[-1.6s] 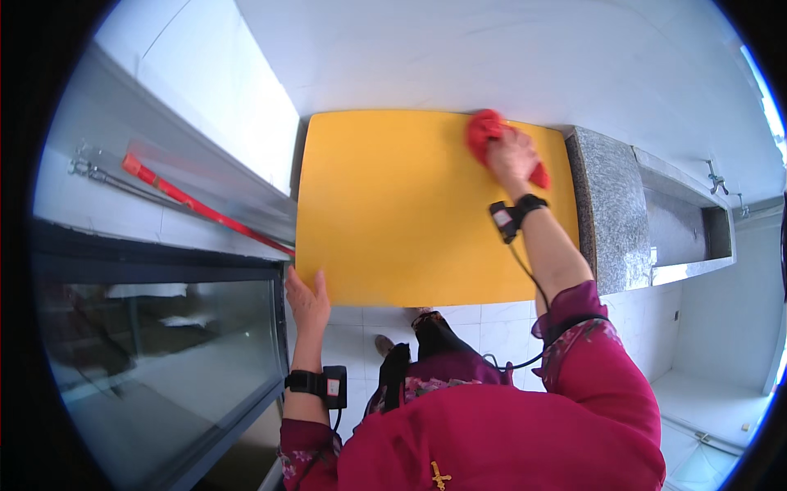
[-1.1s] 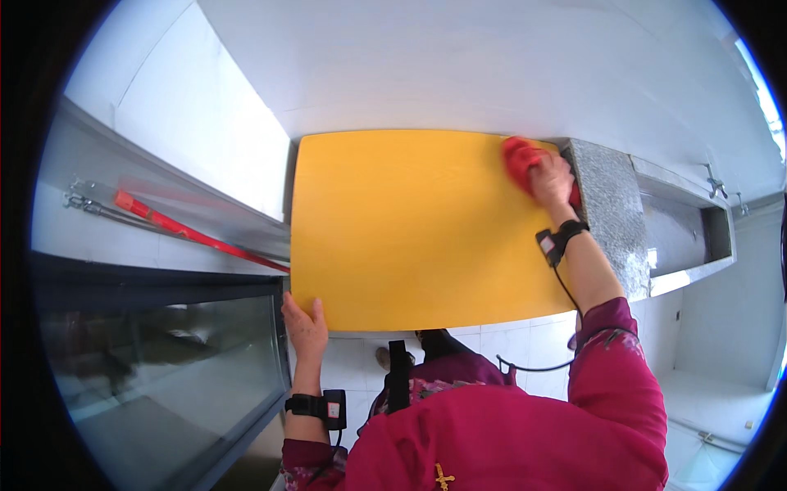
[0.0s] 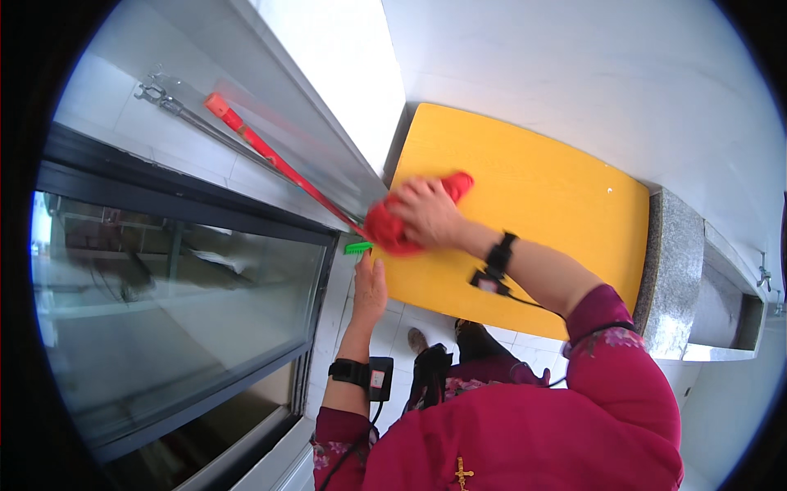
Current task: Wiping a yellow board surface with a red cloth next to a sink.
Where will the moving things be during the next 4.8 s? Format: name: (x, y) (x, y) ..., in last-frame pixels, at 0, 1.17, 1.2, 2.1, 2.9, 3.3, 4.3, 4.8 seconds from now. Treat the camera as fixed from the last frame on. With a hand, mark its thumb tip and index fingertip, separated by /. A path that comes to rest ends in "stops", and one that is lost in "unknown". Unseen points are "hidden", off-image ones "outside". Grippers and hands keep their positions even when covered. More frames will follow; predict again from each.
red cloth: (412, 215) (592, 293) (578, 294) (520, 225) (457, 228) (452, 128) (515, 299) (505, 199)
left hand: (385, 262)/(369, 247) (388, 251)/(368, 234) (387, 251)/(366, 235) (380, 262)/(355, 243) (387, 267)/(360, 245) (392, 262)/(367, 243) (373, 251)/(368, 241) (381, 255)/(362, 242)
right hand: (414, 227)/(397, 207) (586, 296)/(602, 280) (574, 301)/(588, 282) (520, 229)/(515, 206) (456, 240)/(438, 221) (437, 138)/(440, 117) (514, 316)/(504, 294) (506, 208)/(506, 194)

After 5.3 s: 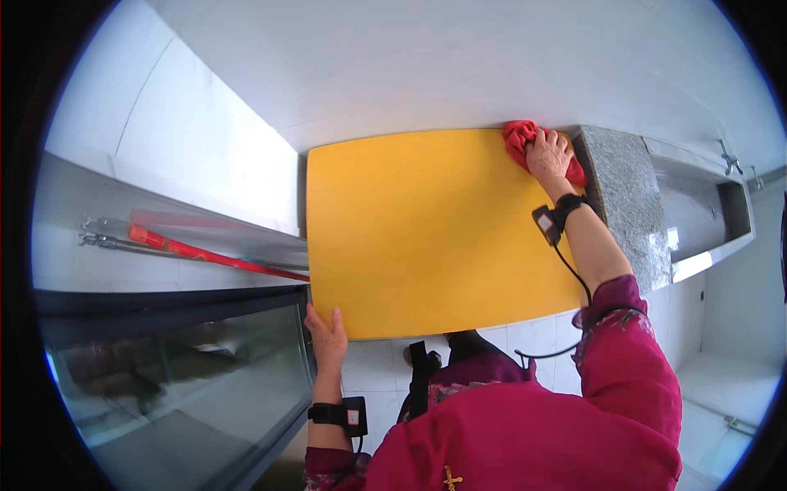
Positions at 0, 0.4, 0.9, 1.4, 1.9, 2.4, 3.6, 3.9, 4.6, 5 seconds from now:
red cloth: (539, 151) (334, 200) (372, 159) (500, 303) (375, 312) (566, 216) (350, 230) (375, 190) (538, 153) (392, 227)
left hand: (334, 311)/(308, 301) (338, 309)/(312, 297) (336, 303)/(319, 294) (319, 304)/(325, 290) (320, 298)/(319, 288) (332, 302)/(309, 293) (335, 311)/(308, 301) (340, 308)/(314, 298) stops
right hand: (526, 145)/(537, 133) (331, 214)/(325, 197) (361, 169)/(361, 149) (499, 316)/(478, 302) (382, 334)/(355, 320) (559, 213)/(569, 193) (357, 234)/(346, 218) (373, 201)/(360, 184) (524, 146)/(535, 134) (399, 237)/(391, 218)

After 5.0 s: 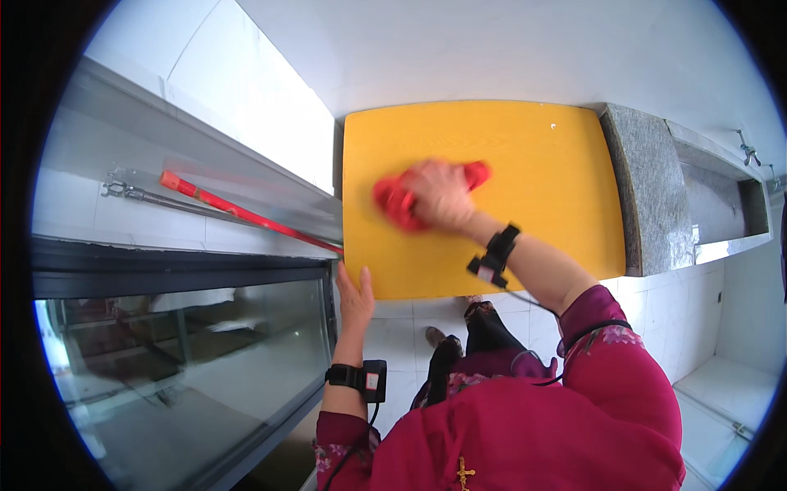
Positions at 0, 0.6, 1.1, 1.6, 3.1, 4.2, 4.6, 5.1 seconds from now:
red cloth: (421, 195) (558, 192) (586, 231) (478, 146) (377, 247) (582, 192) (583, 231) (481, 162)
left hand: (366, 272)/(338, 262) (366, 264)/(337, 256) (357, 270)/(326, 261) (356, 277)/(325, 268) (337, 274)/(344, 267) (353, 265)/(335, 258) (351, 269)/(325, 263) (350, 275)/(325, 268)
right hand: (427, 205)/(419, 186) (554, 200)/(560, 182) (581, 230)/(588, 208) (481, 155)/(480, 136) (381, 258)/(358, 244) (576, 194)/(586, 175) (579, 229)/(591, 207) (484, 170)/(480, 149)

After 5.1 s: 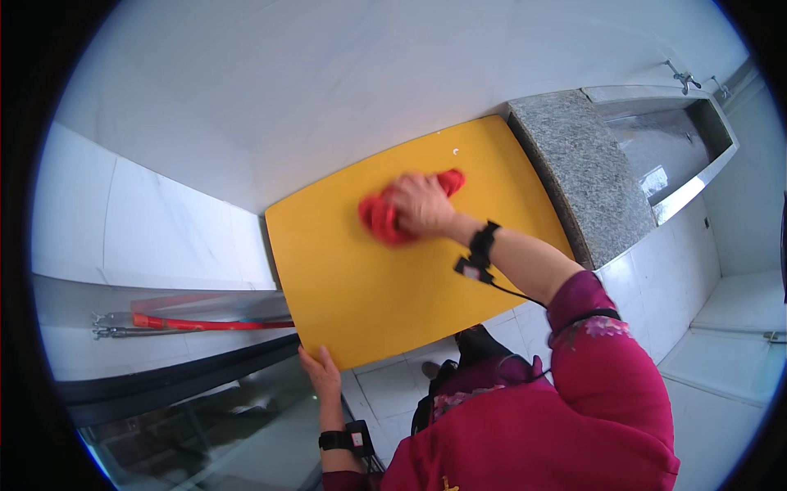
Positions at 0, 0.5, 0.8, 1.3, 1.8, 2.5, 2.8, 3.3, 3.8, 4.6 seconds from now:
red cloth: (403, 209) (448, 156) (362, 245) (322, 219) (309, 213) (442, 165) (319, 208) (305, 228) (301, 228) (488, 158)
left hand: (322, 347)/(299, 345) (327, 347)/(302, 344) (327, 351)/(302, 347) (335, 346)/(306, 341) (337, 347)/(306, 343) (342, 345)/(310, 343) (342, 345)/(309, 343) (343, 346)/(310, 344) (341, 347)/(309, 345) (342, 338)/(312, 336)
right hand: (409, 215)/(399, 197) (437, 160)/(441, 146) (367, 259)/(345, 248) (314, 229)/(307, 212) (301, 217)/(297, 205) (430, 167)/(430, 150) (310, 212)/(308, 201) (297, 232)/(291, 220) (290, 234)/(285, 221) (477, 158)/(485, 138)

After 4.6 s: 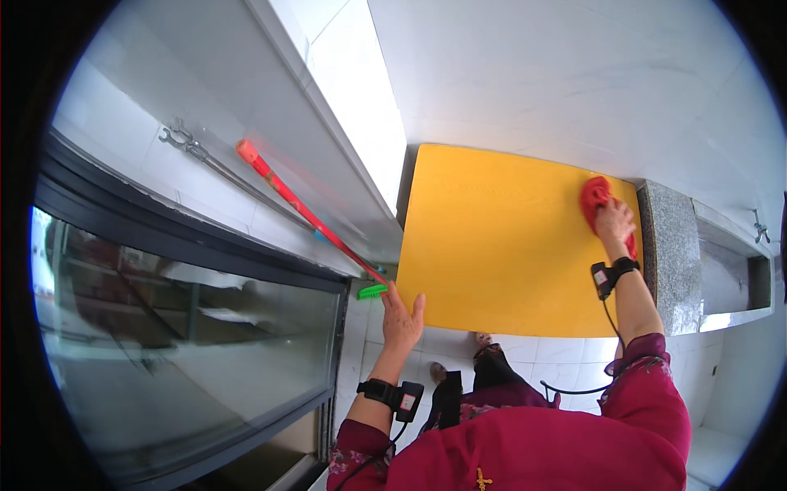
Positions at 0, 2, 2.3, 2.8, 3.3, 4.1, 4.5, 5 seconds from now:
red cloth: (606, 214) (504, 294) (546, 196) (548, 315) (567, 315) (538, 254) (611, 290) (627, 321)
left hand: (423, 297)/(388, 281) (408, 294)/(391, 283) (408, 288)/(393, 278) (401, 287)/(387, 276) (402, 293)/(377, 276) (392, 299)/(365, 281) (397, 295)/(370, 277) (402, 296)/(377, 275)
right hand: (599, 209)/(610, 197) (508, 306)/(490, 293) (535, 199)/(540, 183) (547, 326)/(538, 306) (562, 319)/(565, 297) (533, 260)/(532, 241) (607, 290)/(618, 273) (640, 321)/(647, 303)

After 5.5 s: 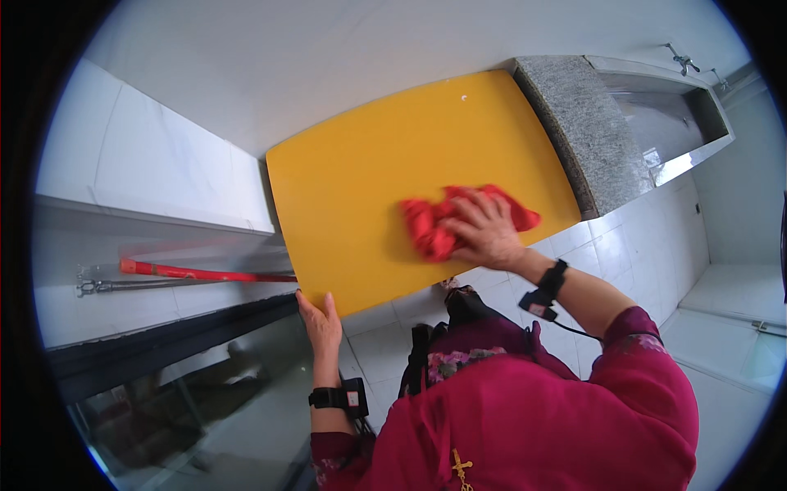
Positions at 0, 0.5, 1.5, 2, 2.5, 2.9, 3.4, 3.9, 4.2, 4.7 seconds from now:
red cloth: (462, 221) (486, 245) (477, 242) (501, 110) (452, 165) (385, 123) (396, 256) (337, 238) (480, 232) (440, 262)
right hand: (456, 253)/(449, 223) (503, 234)/(490, 225) (473, 252)/(460, 233) (476, 103)/(487, 92) (446, 177)/(432, 159) (368, 135)/(369, 119) (399, 272)/(373, 268) (335, 255)/(314, 241) (478, 243)/(459, 225) (439, 271)/(420, 254)

